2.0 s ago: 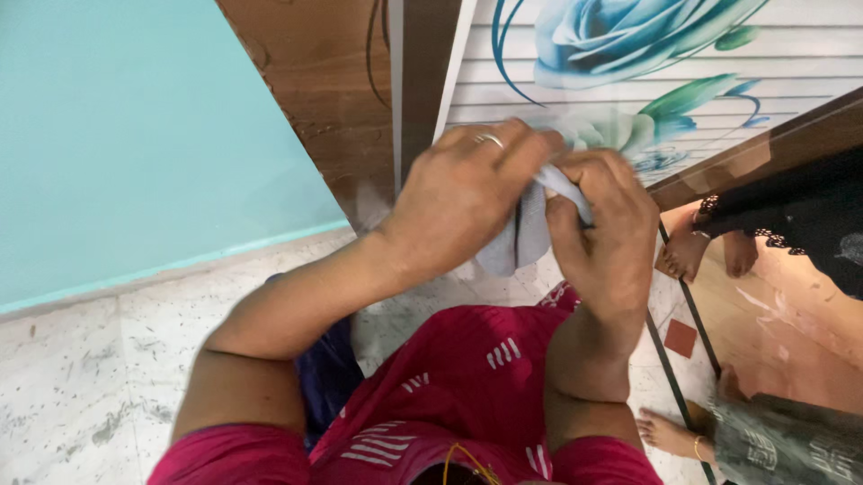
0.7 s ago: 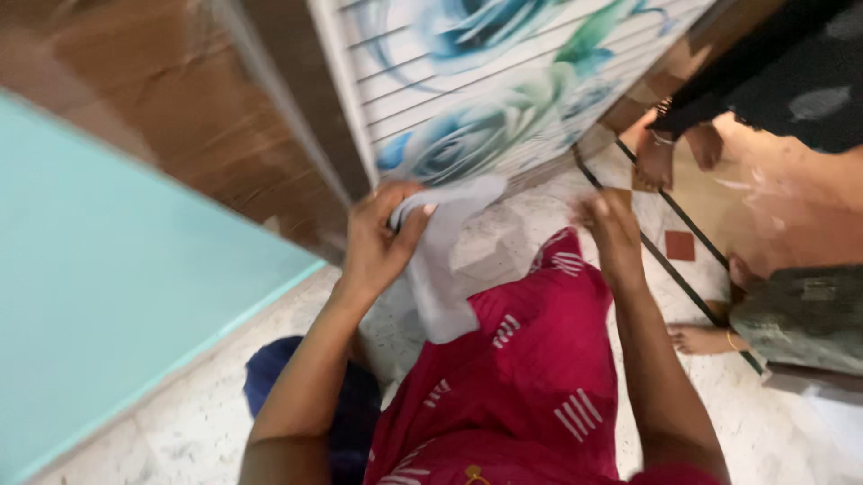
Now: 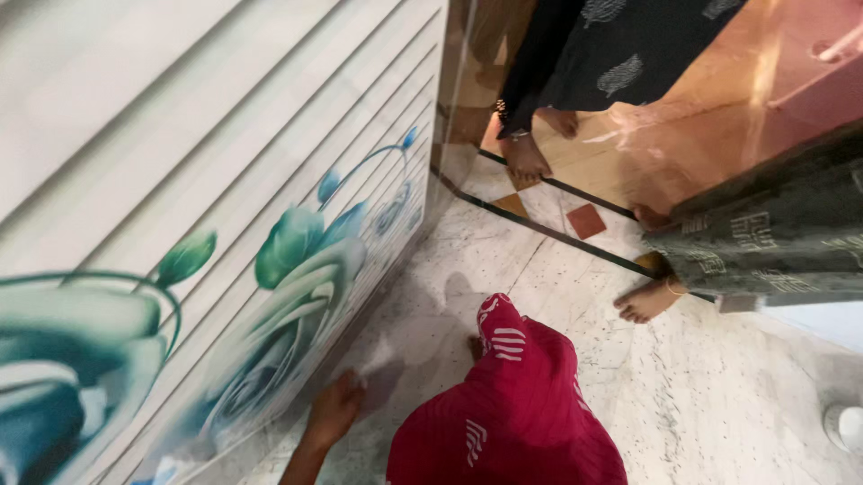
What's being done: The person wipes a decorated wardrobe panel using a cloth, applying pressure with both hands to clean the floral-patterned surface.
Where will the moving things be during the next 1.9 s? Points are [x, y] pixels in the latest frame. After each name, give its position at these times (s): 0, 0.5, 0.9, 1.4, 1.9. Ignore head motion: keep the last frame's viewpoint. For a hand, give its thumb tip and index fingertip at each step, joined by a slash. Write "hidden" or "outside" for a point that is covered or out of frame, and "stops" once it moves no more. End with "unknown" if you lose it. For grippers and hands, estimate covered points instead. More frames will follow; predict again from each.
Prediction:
grey cleaning cloth: [374, 361] [360, 372] [343, 384] [308, 410] [68, 479]
left hand: [367, 374]/[368, 362] [378, 373]/[377, 357] [366, 415]/[363, 391] [281, 472]/[287, 435] outside
right hand: [552, 333]/[553, 340] [543, 341]/[543, 348] [549, 362]/[552, 366] [301, 421]/[284, 399] outside

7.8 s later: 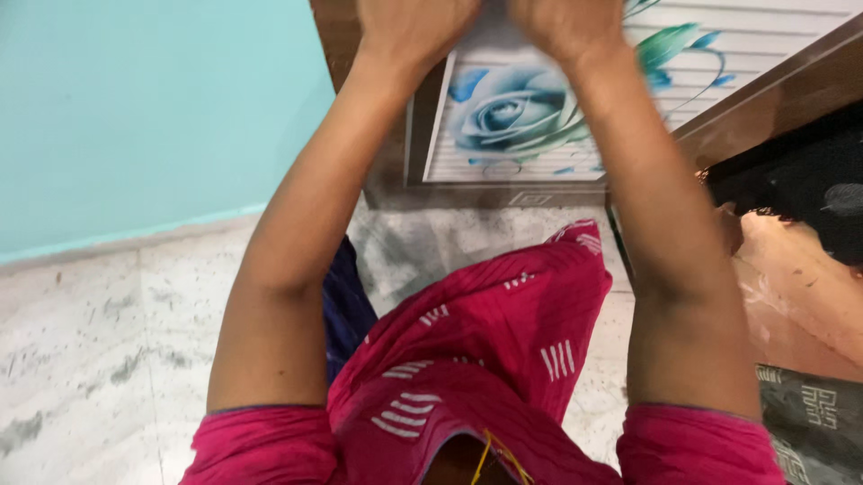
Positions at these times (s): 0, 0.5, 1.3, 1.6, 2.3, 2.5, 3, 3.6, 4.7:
grey cleaning cloth: hidden hidden [630, 57] [728, 61] [563, 67] [508, 84] [527, 37] [498, 72] [476, 59]

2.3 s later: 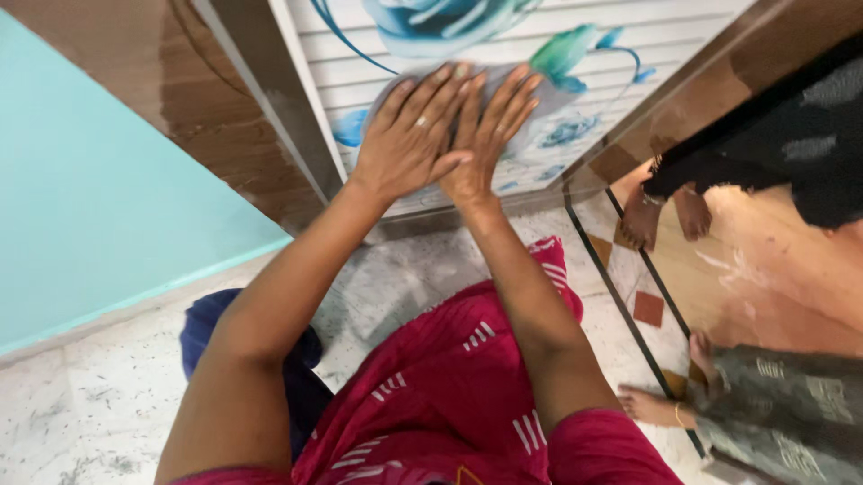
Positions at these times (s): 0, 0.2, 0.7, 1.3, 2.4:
grey cleaning cloth: [465, 105] [417, 127] [418, 83] [402, 119] [378, 107]
left hand: [473, 158]/[462, 84] [433, 171]/[406, 108] [453, 134]/[419, 59] [438, 162]/[396, 94] [408, 139]/[374, 84]
right hand: [443, 118]/[485, 76] [410, 136]/[419, 101] [423, 114]/[450, 58] [407, 149]/[423, 101] [381, 119]/[387, 86]

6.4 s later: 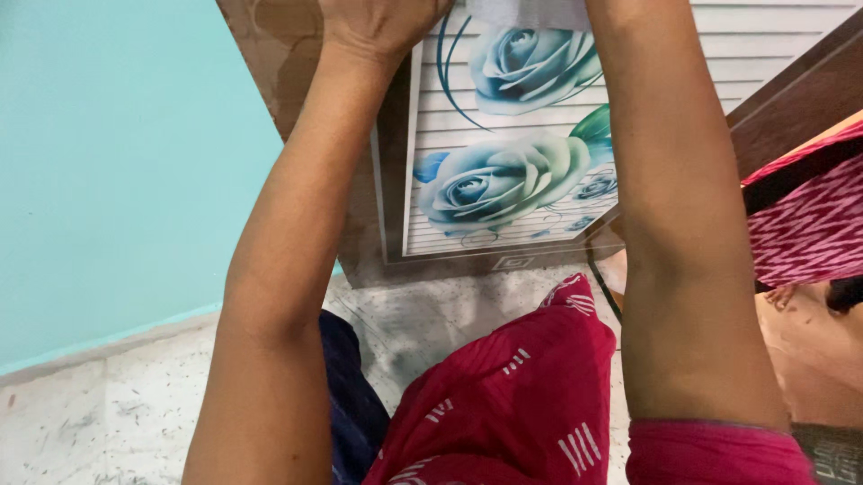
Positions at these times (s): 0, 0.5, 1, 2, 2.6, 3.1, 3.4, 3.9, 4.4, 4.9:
grey cleaning cloth: hidden hidden [546, 120] [470, 163] [448, 162] [473, 168] [481, 157] [445, 159] [462, 177] [443, 159]

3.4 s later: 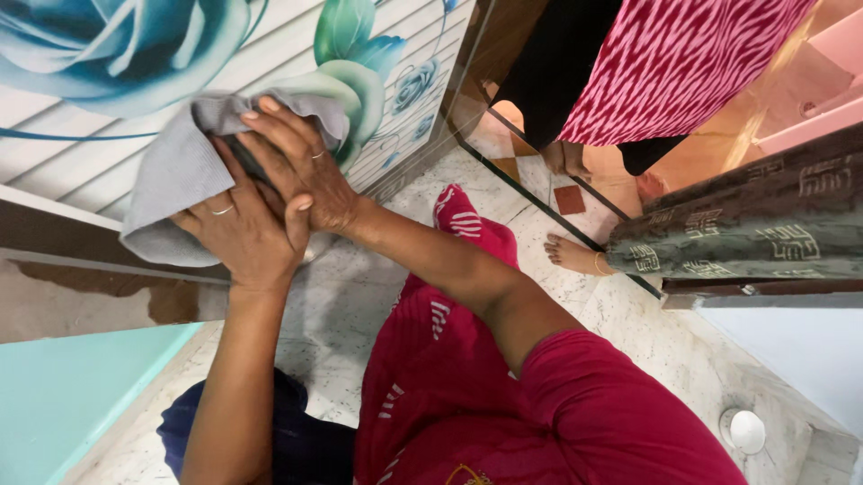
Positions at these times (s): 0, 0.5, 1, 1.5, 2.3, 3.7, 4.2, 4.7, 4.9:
grey cleaning cloth: [218, 164] [182, 187] [237, 182] [163, 201] [200, 191] [209, 183] [205, 209] [212, 216] [215, 219]
left hand: [299, 197]/[219, 146] [267, 198]/[171, 166] [309, 190]/[243, 155] [248, 209]/[164, 176] [273, 207]/[186, 167] [265, 205]/[188, 154] [233, 229]/[166, 184] [232, 234]/[166, 190] [242, 238]/[185, 201]
right hand: [251, 184]/[239, 137] [216, 202]/[184, 171] [281, 191]/[265, 155] [226, 214]/[167, 163] [226, 197]/[220, 143] [218, 181]/[209, 134] [215, 206]/[195, 179] [234, 195]/[204, 171] [231, 199]/[209, 174]

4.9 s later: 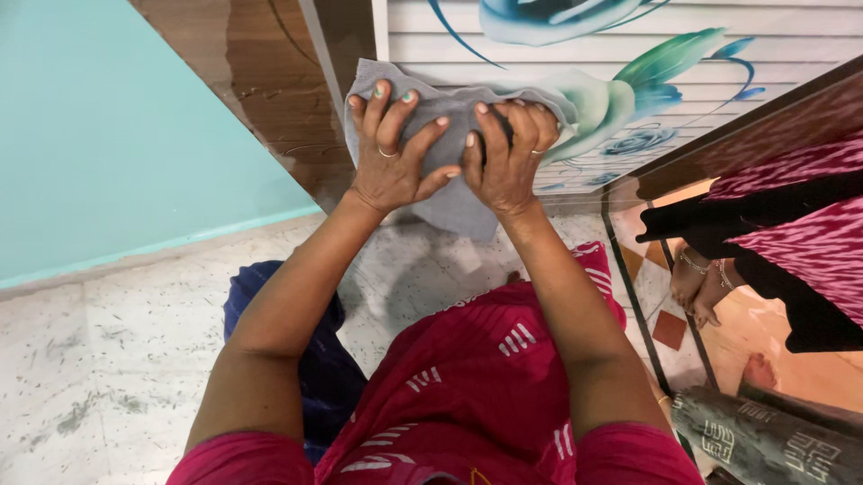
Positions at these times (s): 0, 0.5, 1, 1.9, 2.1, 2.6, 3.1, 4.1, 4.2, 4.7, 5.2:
grey cleaning cloth: [452, 141] [451, 110] [687, 81] [571, 126] [513, 125] [439, 149] [463, 141] [409, 157] [405, 159] [438, 165] [434, 141]
left hand: [458, 169]/[443, 113] [472, 150]/[452, 81] [656, 134]/[677, 55] [552, 154]/[569, 97] [502, 170]/[497, 116] [471, 206]/[454, 161] [471, 186]/[444, 132] [458, 192]/[396, 137] [453, 189]/[391, 139] [482, 206]/[444, 146] [472, 180]/[434, 102]
right hand: [471, 133]/[479, 104] [451, 116]/[469, 79] [634, 105]/[706, 53] [531, 140]/[608, 101] [483, 156]/[543, 103] [422, 160]/[458, 129] [438, 165]/[469, 121] [403, 162]/[411, 123] [398, 166]/[404, 129] [435, 183]/[455, 143] [427, 160]/[444, 117]

